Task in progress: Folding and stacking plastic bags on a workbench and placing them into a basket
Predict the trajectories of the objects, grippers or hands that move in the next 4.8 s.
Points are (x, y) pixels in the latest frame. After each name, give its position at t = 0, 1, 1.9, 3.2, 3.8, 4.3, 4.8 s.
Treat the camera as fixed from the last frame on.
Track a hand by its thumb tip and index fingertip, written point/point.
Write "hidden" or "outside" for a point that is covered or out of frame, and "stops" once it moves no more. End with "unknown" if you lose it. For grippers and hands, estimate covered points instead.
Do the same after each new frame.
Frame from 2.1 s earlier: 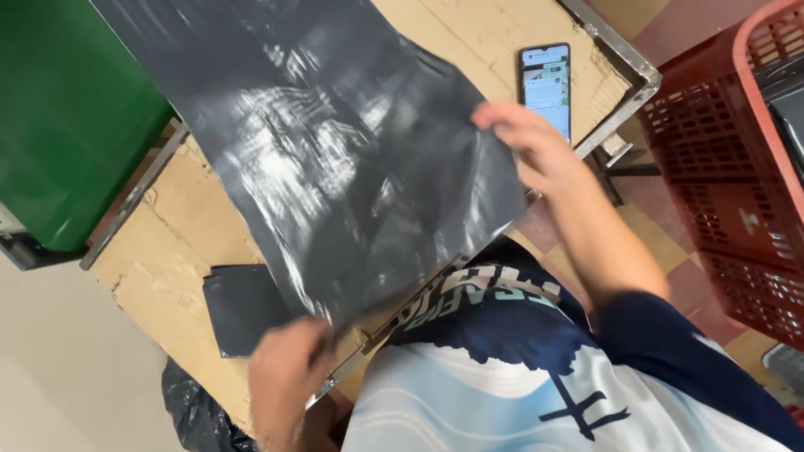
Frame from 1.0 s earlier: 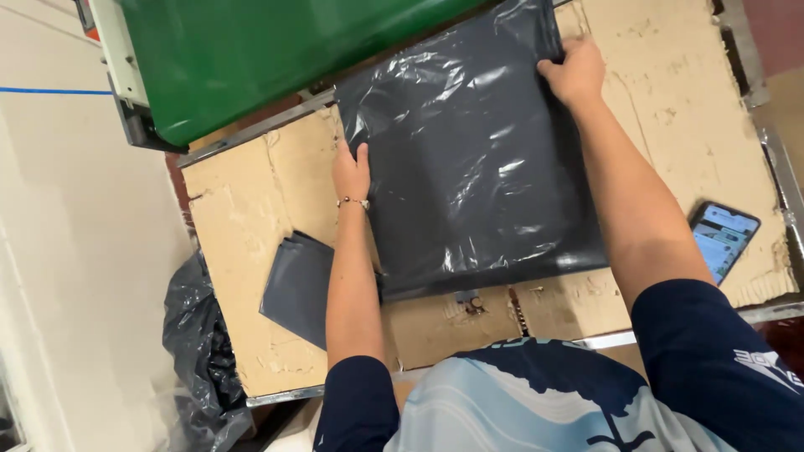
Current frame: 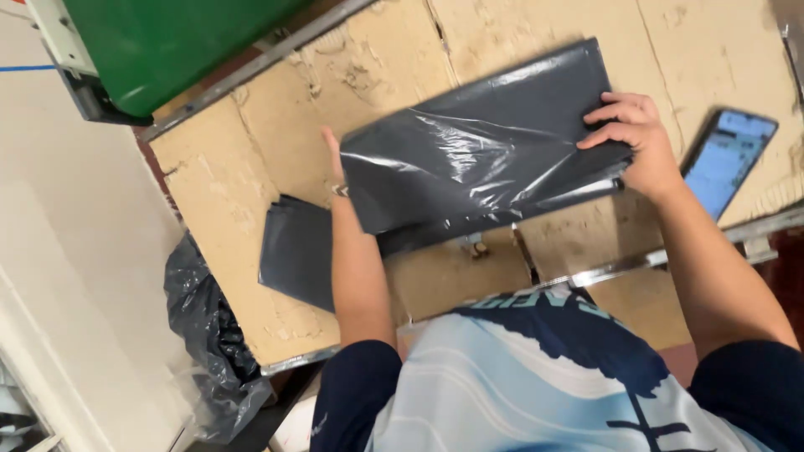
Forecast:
wide black plastic bag: (484, 148) (526, 165) (554, 150) (398, 290) (304, 277) (321, 272) (408, 304)
left hand: (355, 135)/(386, 122) (495, 263)/(480, 256) (507, 112)/(475, 104) (358, 239)/(352, 220) (251, 242)/(241, 249) (292, 237)/(264, 227) (387, 309)/(379, 302)
right hand: (588, 143)/(581, 146) (494, 250)/(482, 222) (581, 189)/(571, 201) (404, 345)/(383, 318) (338, 270)/(315, 247) (344, 342)/(324, 315) (457, 301)/(445, 250)

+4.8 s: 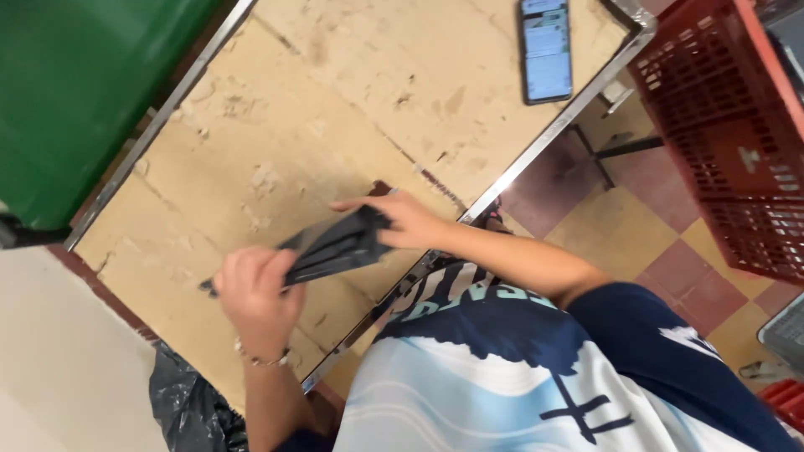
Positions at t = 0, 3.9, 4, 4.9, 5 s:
wide black plastic bag: (320, 247) outside outside hidden hidden
left hand: (310, 265)/(293, 257) (297, 163)/(299, 166) (264, 175)/(270, 179) (122, 163)/(156, 134) (113, 169)/(147, 141)

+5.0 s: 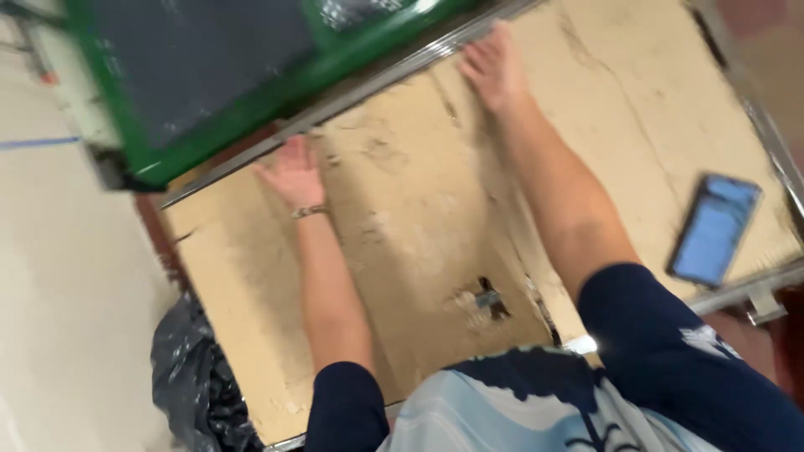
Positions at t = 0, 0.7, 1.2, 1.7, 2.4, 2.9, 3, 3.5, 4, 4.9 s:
black plastic bag: (201, 56) (258, 311) outside (311, 297) (304, 285) (302, 275) (315, 303) (344, 329) (364, 329) (358, 366)
wide black plastic bag: (358, 10) (358, 10) (358, 10) (358, 10) (358, 10) (358, 10) (358, 10) (358, 10) (358, 10) (538, 156)
left hand: (249, 168)/(284, 145) (313, 366)/(310, 361) (250, 446)/outside (298, 366)/(296, 375) (362, 289)/(329, 268) (295, 276)/(309, 251) (239, 294)/(286, 258) (269, 320)/(247, 312) (364, 403)/(359, 404) (330, 339)/(310, 334)
right hand: (504, 25)/(485, 30) (444, 316)/(453, 277) (453, 367)/(449, 361) (406, 237)/(414, 219) (362, 173)/(371, 144) (326, 175)/(325, 157) (351, 220)/(348, 204) (439, 292)/(440, 296) (394, 395)/(367, 377) (599, 214)/(611, 201)

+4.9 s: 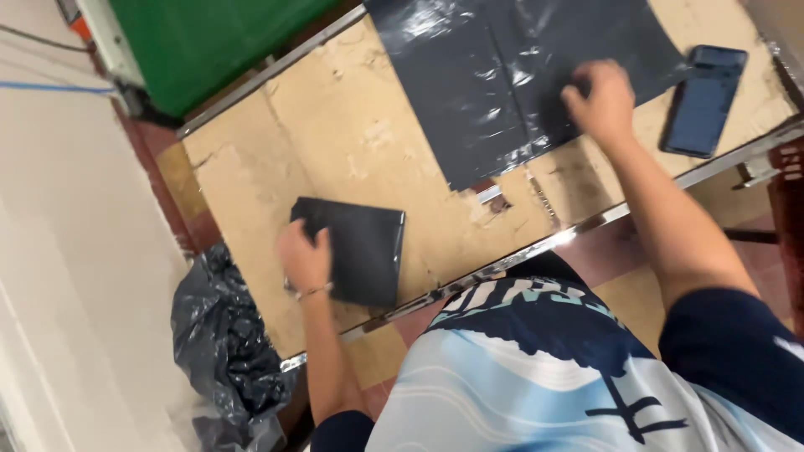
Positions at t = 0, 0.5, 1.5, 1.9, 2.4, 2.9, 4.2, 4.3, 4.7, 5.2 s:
black plastic bag: (352, 251) (327, 240) stops
wide black plastic bag: (515, 69) (497, 46) (504, 42) (537, 155) (464, 63) (454, 74) (491, 111) (487, 117) (487, 109) (532, 111)
left hand: (325, 232)/(307, 227) (544, 164)/(524, 117) (516, 157)/(509, 165) (526, 332)/(533, 323) (297, 56)/(341, 52) (346, 77)/(338, 80) (350, 114)/(384, 107) (370, 114)/(387, 116) (452, 206)/(441, 188) (493, 74)/(505, 103)
right hand: (566, 91)/(576, 77) (604, 42)/(635, 35) (531, 180)/(519, 171) (776, 192)/(752, 145) outside outside (594, 64)/(580, 62) (606, 87)/(578, 87) (553, 146)/(538, 124) (543, 171)/(529, 166)

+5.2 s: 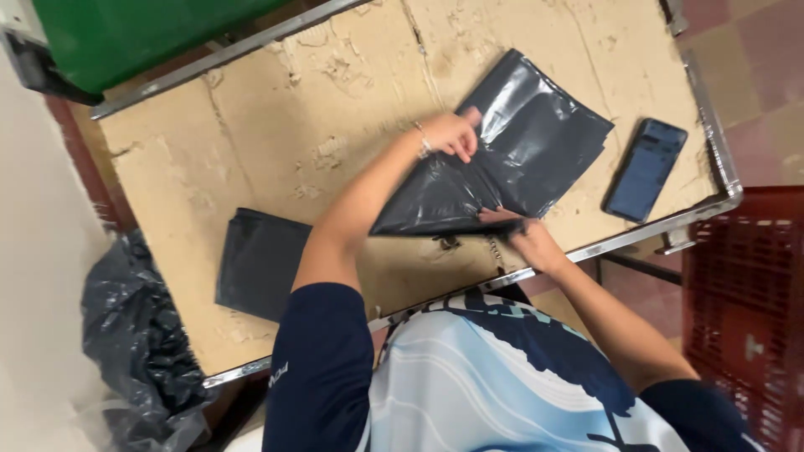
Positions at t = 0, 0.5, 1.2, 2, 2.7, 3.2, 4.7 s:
wide black plastic bag: (502, 157) (529, 132) (283, 253) (279, 261) outside outside outside
left hand: (469, 114)/(477, 144) (481, 116)/(454, 105) (230, 256)/(207, 259) (247, 235)/(223, 225) (794, 344)/outside outside (779, 426)/(778, 424)
right hand: (505, 225)/(493, 213) (559, 181)/(544, 187) (340, 269)/(343, 243) (306, 341)/(288, 321) outside outside outside

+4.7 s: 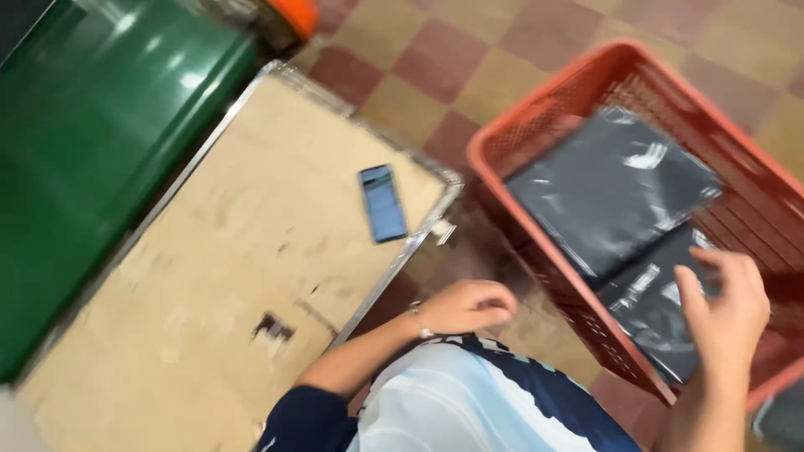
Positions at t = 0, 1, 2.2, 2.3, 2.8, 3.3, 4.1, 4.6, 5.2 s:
wide black plastic bag: hidden hidden outside outside hidden hidden (64, 150) (23, 329) (23, 329)
left hand: (509, 317)/(515, 317) (203, 433)/(209, 427) (166, 395)/(168, 401) (166, 393)/(168, 400) (157, 383)/(160, 383) (86, 321)/(94, 322) (49, 349)/(82, 331) outside outside
right hand: (674, 268)/(688, 255) (264, 285)/(262, 268) (277, 279)/(273, 264) (277, 278)/(273, 263) (259, 250)/(264, 244) (196, 196)/(202, 193) (182, 175)/(196, 185) (177, 369)/(147, 334) (200, 323)/(206, 318)

